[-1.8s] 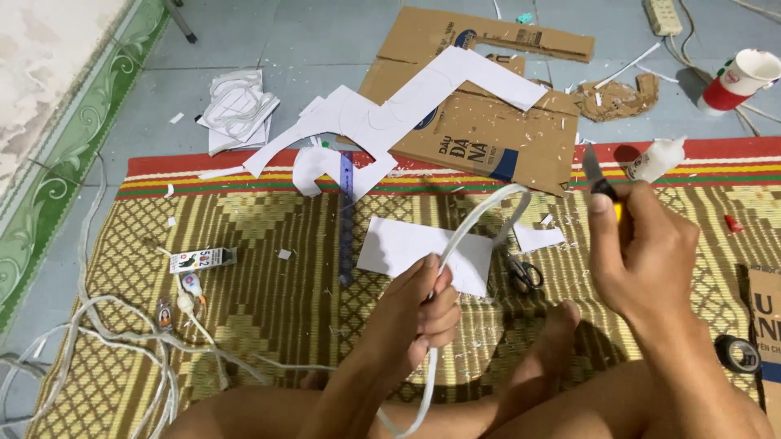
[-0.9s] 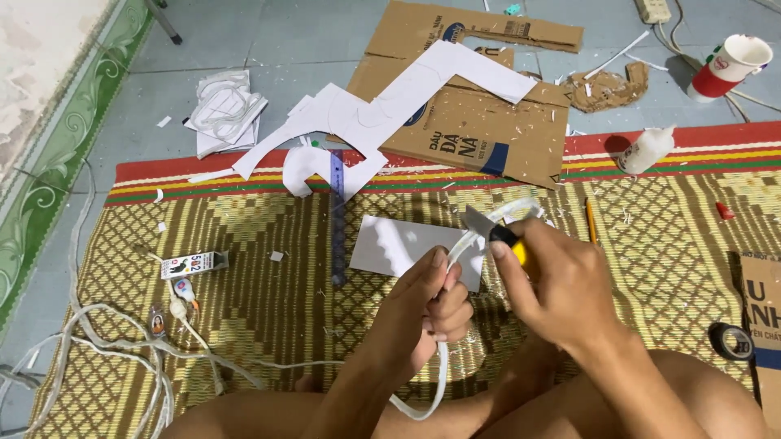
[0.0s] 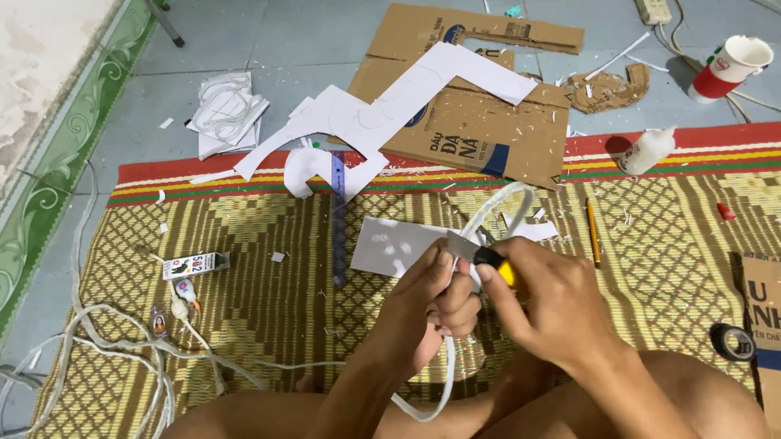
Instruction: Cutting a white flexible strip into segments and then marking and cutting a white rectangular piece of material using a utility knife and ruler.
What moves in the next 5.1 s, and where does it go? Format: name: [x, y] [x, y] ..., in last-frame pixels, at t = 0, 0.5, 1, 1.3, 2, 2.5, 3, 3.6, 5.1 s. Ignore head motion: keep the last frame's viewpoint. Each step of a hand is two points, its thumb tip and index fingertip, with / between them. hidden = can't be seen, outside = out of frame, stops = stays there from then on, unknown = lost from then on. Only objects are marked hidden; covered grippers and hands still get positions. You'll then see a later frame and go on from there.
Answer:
white flexible strip: [471, 227] [465, 232] [455, 233] [456, 225] [445, 267] [458, 250] [447, 281] [467, 261] [442, 254]
yellow and black utility knife: [498, 265] [489, 267] [557, 233] [488, 262] [493, 265] [489, 272] [501, 278] [493, 289] [536, 232]
left hand: [445, 256]/[466, 269] [449, 255]/[449, 281] [427, 255]/[437, 293] [424, 245]/[430, 288] [437, 260]/[421, 304] [451, 284]/[421, 312] [438, 276]/[407, 319] [444, 289]/[409, 318] [420, 261]/[390, 306]
right hand: [491, 269]/[500, 268] [481, 272]/[500, 280] [546, 233]/[546, 233] [485, 267]/[497, 266] [489, 271]/[500, 268] [486, 279]/[502, 271] [491, 279]/[505, 276] [484, 293]/[498, 280] [490, 241]/[491, 206]

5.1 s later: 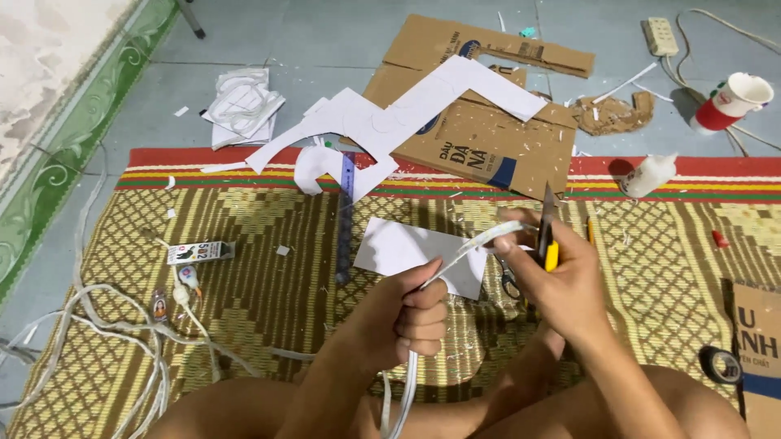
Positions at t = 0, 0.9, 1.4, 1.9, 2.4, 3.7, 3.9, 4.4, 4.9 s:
white flexible strip: [455, 257] [479, 265] [486, 267] [491, 266] [499, 266] [496, 258] [495, 257] [490, 243] [461, 209]
yellow and black utility knife: [548, 244] [589, 236] [564, 244] [584, 234] [621, 230] [657, 216] [659, 214] [631, 206] [484, 278]
left hand: [434, 263]/[402, 303] [458, 291]/[473, 302] [464, 285]/[491, 295] [473, 313]/[501, 277] [474, 319]/[484, 316] [446, 286]/[446, 322] [450, 292]/[443, 321] [444, 299]/[454, 304] [432, 261]/[447, 282]
right hand: [502, 249]/[505, 216] [551, 232]/[556, 188] [520, 242]/[522, 227] [547, 223]/[552, 220] [593, 207]/[602, 213] [627, 181]/[637, 198] [626, 182]/[635, 199] [589, 177]/[603, 174] [476, 286]/[481, 271]

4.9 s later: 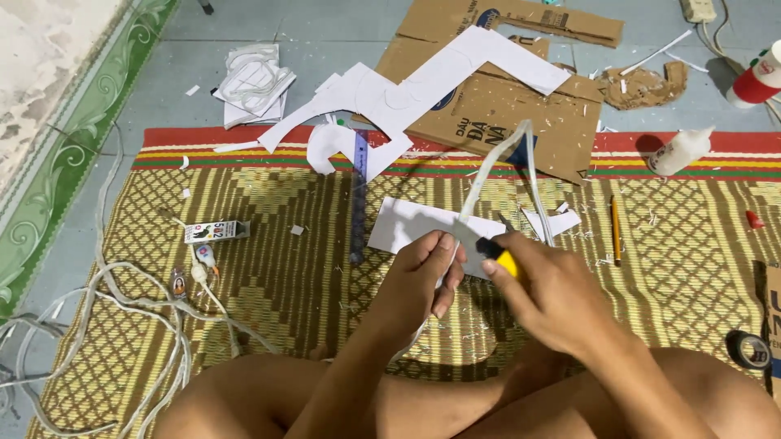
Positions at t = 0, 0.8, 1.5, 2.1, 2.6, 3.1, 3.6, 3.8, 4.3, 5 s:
white flexible strip: [477, 185] [488, 188] [520, 214] [520, 207] [500, 180] [508, 181] [488, 171] [487, 173] [493, 174] [503, 178]
yellow and black utility knife: [500, 257] [556, 229] [535, 236] [556, 227] [505, 260] [502, 258] [631, 185] [536, 250] [488, 266] [497, 256]
left hand: [446, 240]/[462, 262] [443, 248]/[458, 269] [469, 249]/[475, 279] [460, 249]/[476, 272] [452, 243]/[467, 257] [449, 241]/[465, 259] [436, 240]/[446, 260] [441, 242]/[446, 264] [445, 254]/[438, 270] [441, 243]/[447, 264]
right hand: [492, 266]/[497, 251] [549, 247]/[557, 236] [503, 220]/[493, 237] [531, 208]/[525, 228] [499, 267]/[502, 248] [497, 264]/[508, 257] [619, 176]/[621, 185] [526, 252]/[528, 241] [483, 271]/[492, 267] [492, 258]/[501, 255]

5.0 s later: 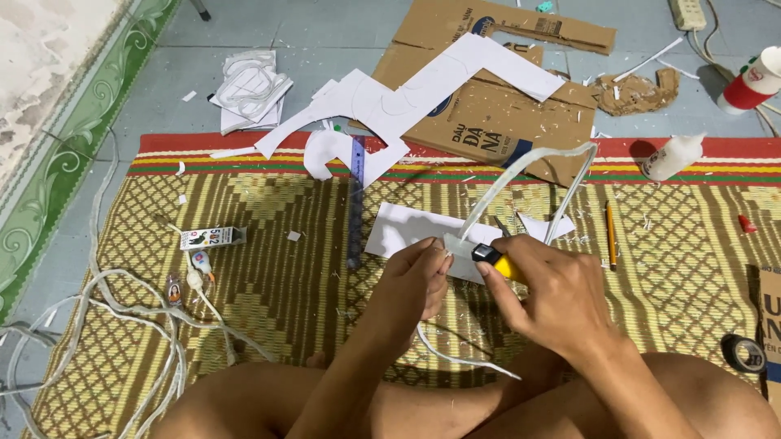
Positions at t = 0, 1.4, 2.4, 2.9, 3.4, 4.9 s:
white flexible strip: [500, 183] [501, 198] [500, 186] [506, 191] [484, 185] [527, 197]
yellow and black utility knife: [495, 261] [488, 266] [486, 265] [493, 258] [655, 187] [494, 258]
left hand: [439, 248]/[445, 269] [433, 254]/[423, 276] [428, 249]/[418, 281] [437, 250]/[417, 286] [413, 241]/[404, 275] [453, 242]/[460, 261]
right hand: [490, 262]/[499, 259] [484, 268]/[494, 264] [479, 268]/[494, 272] [487, 261]/[503, 267] [641, 189]/[639, 187] [490, 263]/[506, 271]

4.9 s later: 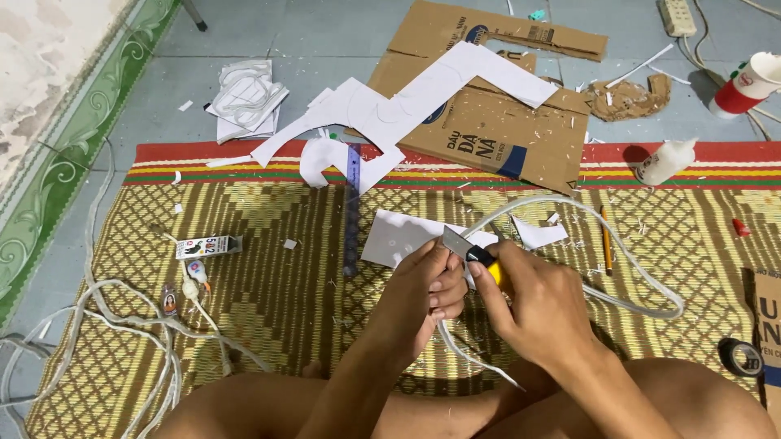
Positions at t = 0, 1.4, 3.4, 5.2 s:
white flexible strip: [519, 202] [521, 200] [360, 310] [360, 310]
yellow and black utility knife: [487, 263] [488, 260] [400, 227] [400, 227]

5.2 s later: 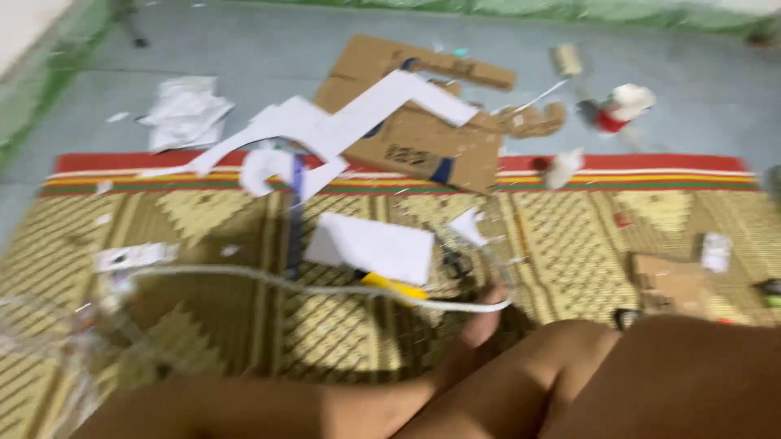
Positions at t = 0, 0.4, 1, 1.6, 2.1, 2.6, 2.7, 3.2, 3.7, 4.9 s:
white flexible strip: [354, 290] [354, 290] [413, 228] [403, 135] [358, 176] [364, 138] [373, 136] [393, 116] [250, 153] [230, 136]
white rectangular sheet: [371, 248] [371, 248] [371, 248] [371, 248] [371, 248] [371, 248] [371, 248] [371, 248] [371, 248] [402, 237]
blue plastic ruler: [295, 217] [295, 217] [295, 217] [295, 217] [295, 217] [295, 217] [295, 217] [295, 217] [295, 217] [341, 198]
right hand: [630, 281]/[622, 275] [508, 273]/[507, 267] [462, 267]/[454, 264] [537, 210]/[531, 199] [465, 213]/[460, 207] [435, 208]/[417, 187] [459, 206]/[444, 184] [528, 190]/[512, 166] [466, 214]/[470, 203] [437, 263]/[445, 210]

